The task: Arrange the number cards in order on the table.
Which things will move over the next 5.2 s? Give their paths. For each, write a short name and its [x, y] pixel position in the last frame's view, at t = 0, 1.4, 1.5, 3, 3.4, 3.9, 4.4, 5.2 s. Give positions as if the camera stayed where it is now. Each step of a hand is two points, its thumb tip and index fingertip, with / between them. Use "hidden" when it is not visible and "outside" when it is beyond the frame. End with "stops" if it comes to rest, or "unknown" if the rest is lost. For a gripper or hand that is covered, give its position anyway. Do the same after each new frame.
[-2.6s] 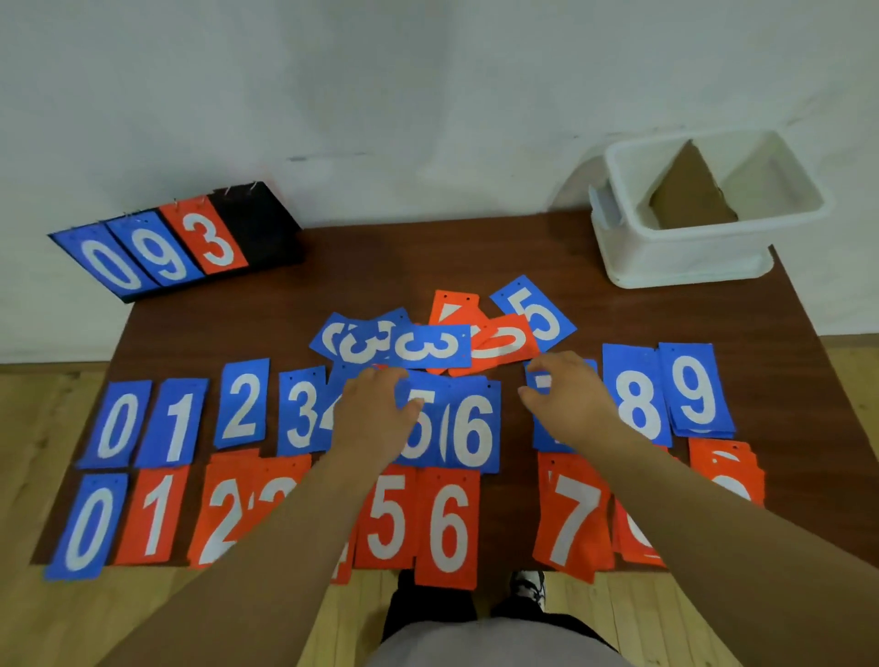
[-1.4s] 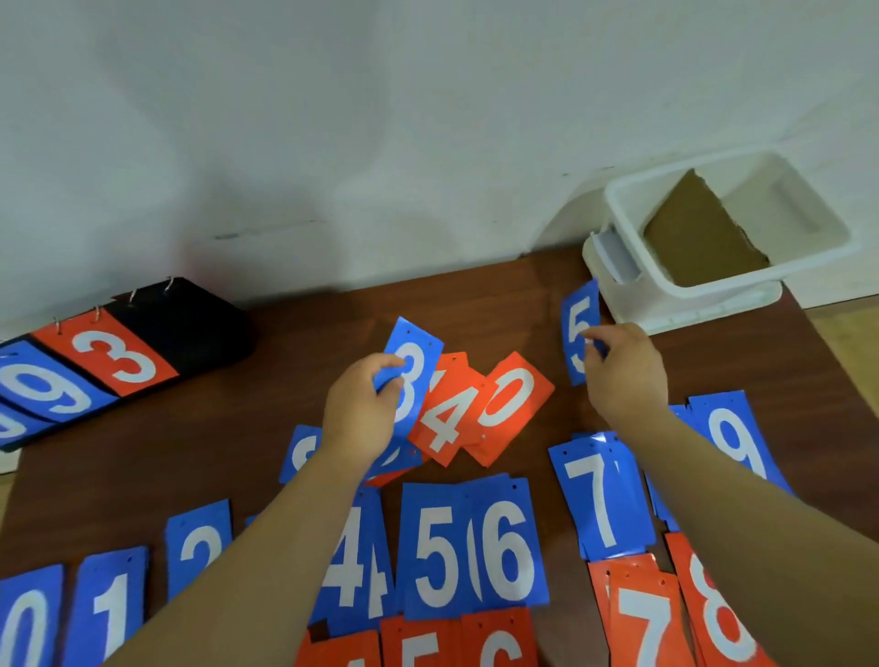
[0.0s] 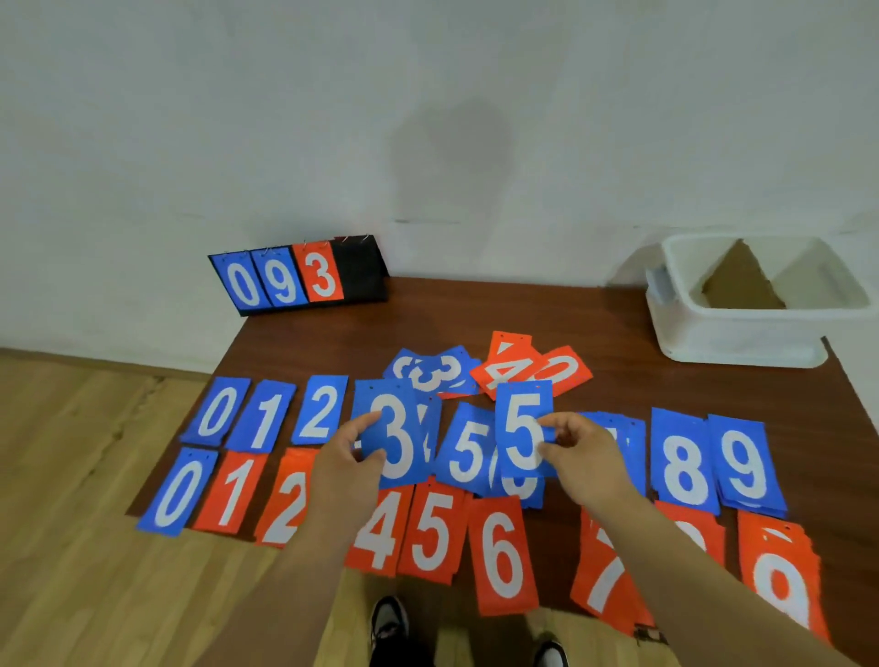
blue 3 card: [389, 433] [356, 411] stops
blue 5 card: [525, 429] [460, 437] [458, 435] stops
blue 3 card: [438, 371] [438, 371] [438, 371] [440, 311] [398, 323] [281, 430] [277, 473] [322, 442]
orange 4 card: [505, 370] [505, 370] [505, 370] [541, 351] [516, 350] [398, 467] [389, 527] [389, 538]
left hand: [382, 448]/[380, 408] [359, 426]/[361, 408] [360, 418]/[361, 400] [434, 307]/[437, 290] [390, 321]/[395, 301] [277, 428]/[278, 398] [273, 472]/[275, 441] [314, 443]/[321, 412]
right hand: [541, 442]/[537, 425] [473, 455]/[482, 437] [468, 446]/[481, 432] [548, 347]/[559, 334] [526, 339]/[533, 328] [401, 457]/[400, 442] [383, 512]/[392, 504] [348, 442]/[348, 433]

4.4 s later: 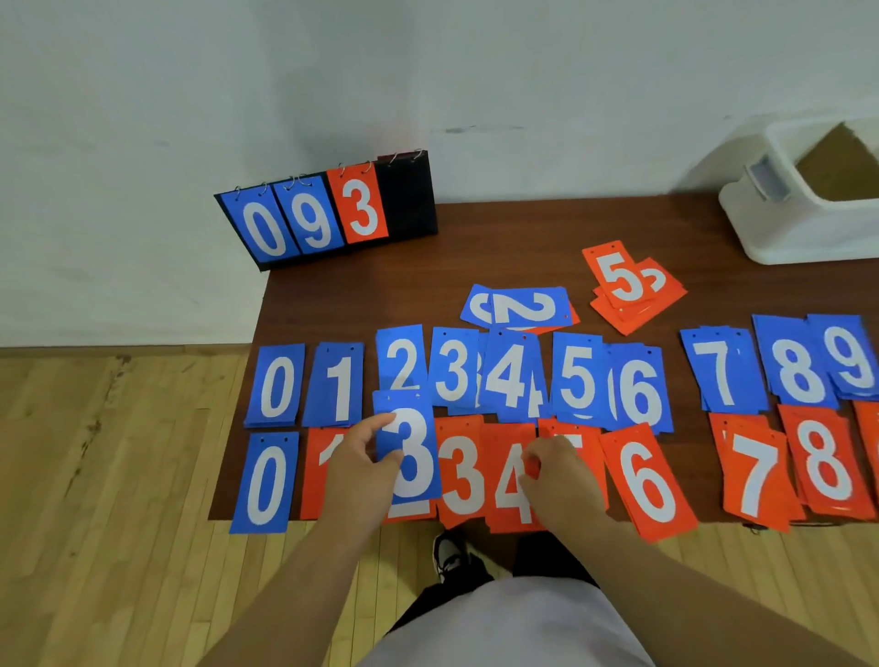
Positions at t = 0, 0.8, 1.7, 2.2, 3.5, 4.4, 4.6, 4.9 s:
blue 3 card: [408, 446] [449, 404] [462, 372] stops
blue 2 card: [529, 307] [529, 307] [529, 307] [536, 309] [405, 330] [393, 365] stops
orange 5 card: [617, 275] [617, 275] [617, 275] [618, 270] [540, 323] [511, 370] [545, 395] [578, 467]
left hand: [401, 445]/[393, 411] [435, 405]/[433, 370] [479, 333]/[466, 313] [532, 321]/[528, 283] [397, 326]/[401, 287] [487, 366]/[482, 345] [533, 390]/[538, 361] [571, 456]/[579, 429]
right hand: [520, 465]/[527, 455] [473, 398]/[473, 389] [540, 320]/[540, 315] [614, 288]/[642, 272] [552, 318]/[558, 306] [537, 362]/[528, 353] [576, 392]/[565, 387] [602, 455]/[601, 449]

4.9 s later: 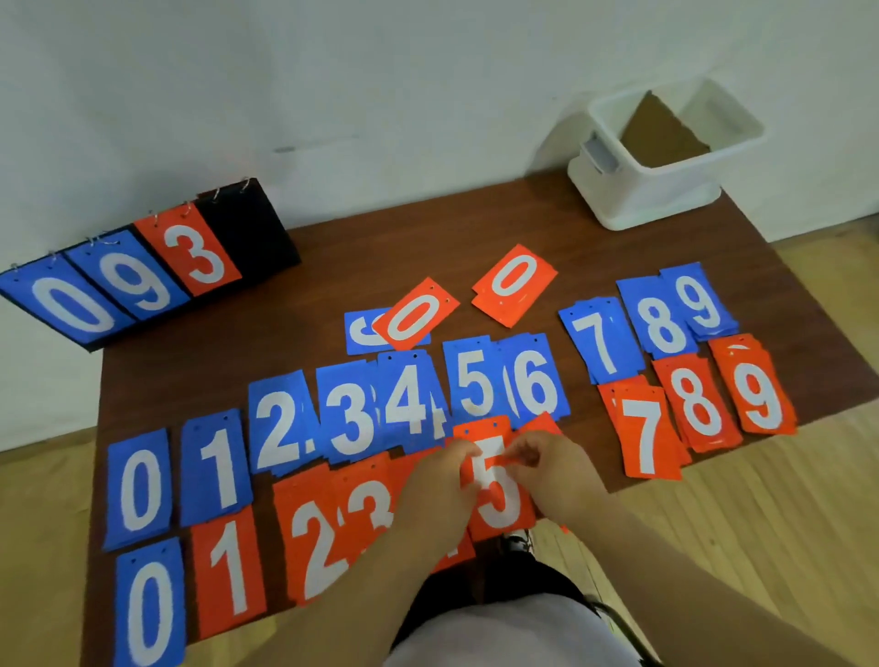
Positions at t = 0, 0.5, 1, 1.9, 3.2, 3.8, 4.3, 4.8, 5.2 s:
orange 0 card: [415, 315] [415, 315] [415, 315] [418, 311] [400, 290] [444, 255] [233, 382] outside outside
orange 0 card: [515, 276] [515, 276] [515, 276] [515, 276] [534, 269] [549, 240] [422, 310] [126, 442] [21, 508]
left hand: [477, 474]/[481, 444] [483, 484]/[466, 452] [452, 370]/[427, 343] [424, 324]/[395, 302] [395, 293]/[387, 275] [442, 279]/[430, 245] [231, 436]/[201, 386] outside outside
right hand: [507, 462]/[505, 457] [503, 466]/[505, 460] [530, 343]/[535, 331] [507, 310]/[512, 302] [556, 246]/[554, 244] [587, 256]/[591, 237] [478, 310]/[470, 281] [204, 432]/[173, 405] [88, 502]/[66, 478]

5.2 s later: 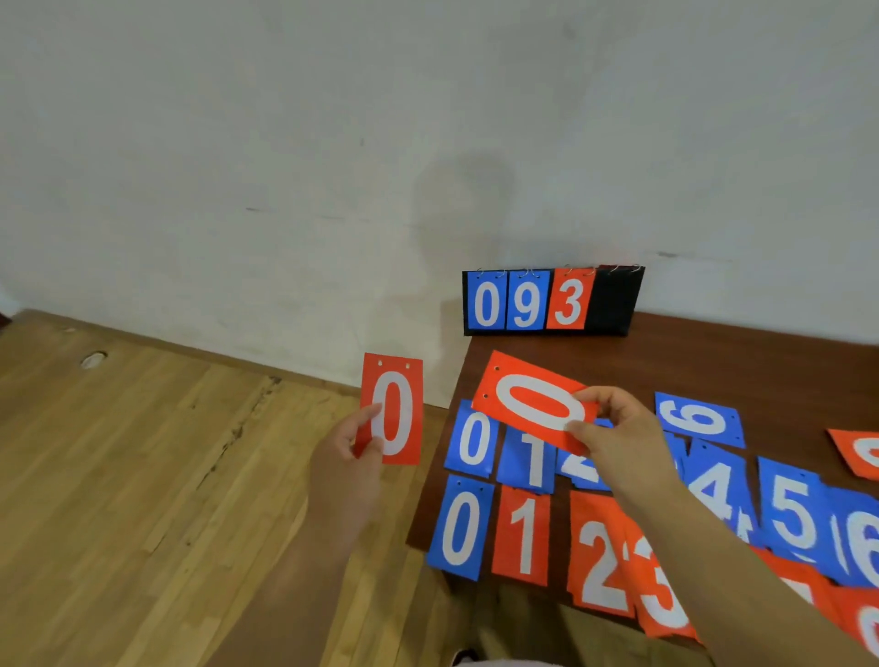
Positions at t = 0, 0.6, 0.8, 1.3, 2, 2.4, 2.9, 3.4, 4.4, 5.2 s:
orange 0 card: [391, 408] [434, 406] [449, 405] [466, 424] [506, 500] [458, 518] [465, 529] [465, 529] hidden hidden
orange 0 card: [536, 400] [513, 388] [499, 391] [481, 423] [513, 498] [460, 515] [466, 510] stops
blue 0 card: [460, 527] [460, 527] [460, 527] [460, 527] [457, 522] [371, 508] [449, 427] [476, 424] stops
blue 9 card: [699, 418] [699, 418] [699, 418] [699, 418] [699, 418] [699, 418] [699, 418] [699, 418] [716, 418] [798, 390]
orange 0 card: [860, 451] [860, 451] [860, 451] [860, 451] [860, 451] [860, 451] [860, 451] [860, 451] outside outside
left hand: [380, 432]/[372, 400] [427, 421]/[414, 397] [453, 416]/[441, 392] [466, 427]/[461, 414] [445, 535]/[406, 500] [361, 525]/[356, 500] [437, 435]/[433, 416] [522, 435]/[510, 407] [731, 429]/[713, 389] [796, 372]/[792, 359]
right hand: [566, 417]/[573, 396] [543, 403]/[552, 385] [515, 411]/[525, 396] [498, 424]/[496, 416] [521, 496]/[520, 482] [462, 518]/[469, 494] [489, 491]/[504, 476] [620, 472]/[634, 456] outside outside

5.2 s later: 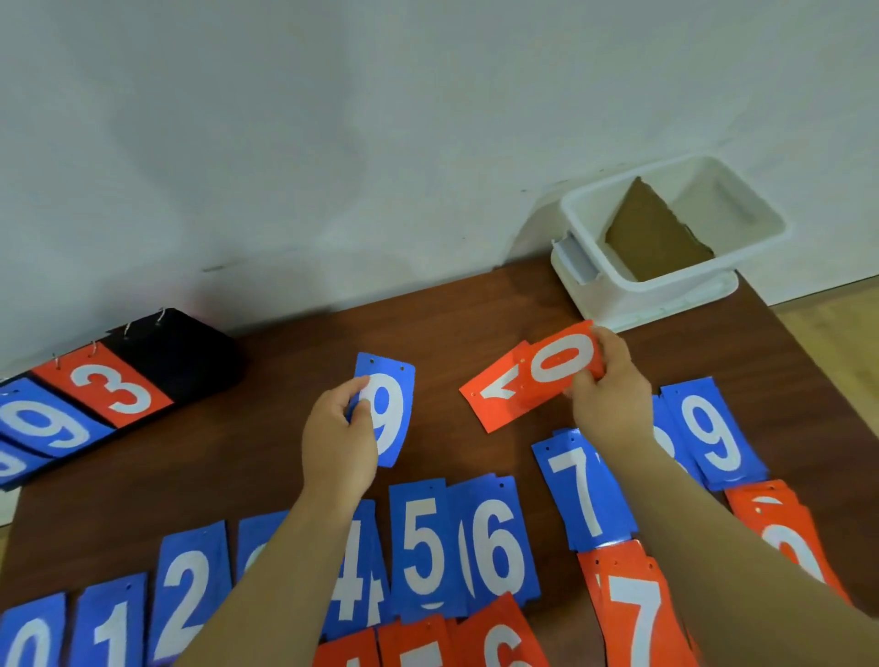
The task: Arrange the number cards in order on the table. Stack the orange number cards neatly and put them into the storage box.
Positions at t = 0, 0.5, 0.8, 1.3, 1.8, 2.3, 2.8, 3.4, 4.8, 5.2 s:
blue 9 card: [380, 408] [214, 510] outside outside outside outside outside [657, 547] [730, 426] [730, 426]
orange 0 card: [560, 359] [304, 516] outside outside outside outside outside stops
orange 1 card: [501, 389] [501, 389] [501, 389] [501, 389] [501, 389] [501, 389] [501, 389] [501, 389] [509, 379] [531, 348]
left hand: [360, 396]/[360, 374] [235, 545]/[184, 501] outside outside outside outside outside [654, 578]/[655, 539] [501, 399]/[480, 352] [485, 361]/[469, 337]
right hand: [580, 364]/[593, 328] [345, 549]/[348, 516] outside outside outside outside outside [722, 580]/[718, 568] [537, 375]/[540, 347] [564, 352]/[584, 299]

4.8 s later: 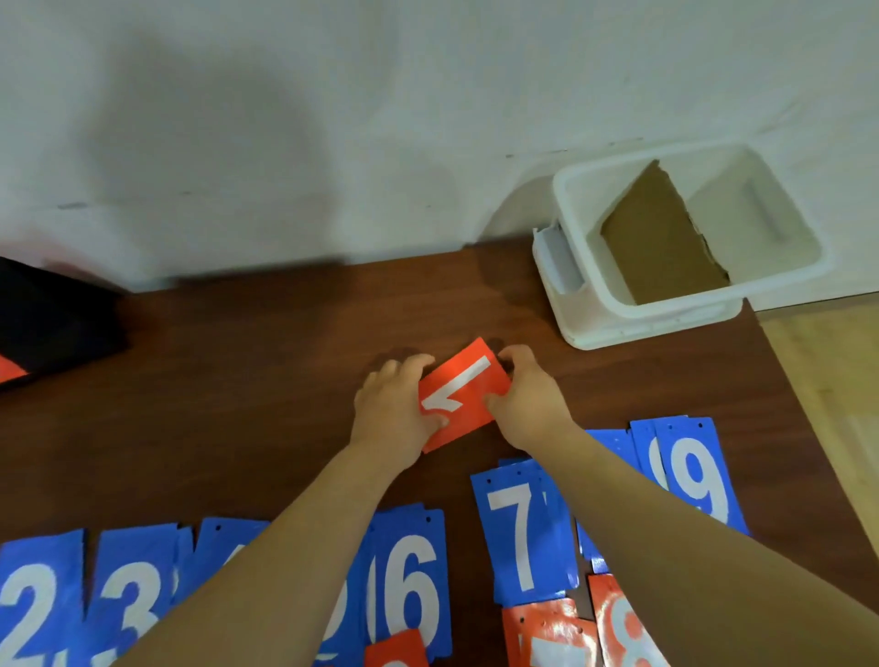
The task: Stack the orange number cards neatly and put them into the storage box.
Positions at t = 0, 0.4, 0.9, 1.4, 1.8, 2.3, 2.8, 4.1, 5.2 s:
orange 1 card: [459, 389] [486, 366] [435, 483] outside outside outside outside outside outside
orange 1 card: hidden hidden [587, 460] [413, 579] outside outside outside outside hidden
left hand: [444, 413]/[428, 353] [426, 376]/[411, 342] [316, 502]/[331, 443] outside outside outside outside outside outside
right hand: [491, 390]/[500, 356] [524, 376]/[559, 313] [627, 464]/[665, 368] [479, 580]/[462, 537] outside outside outside outside outside

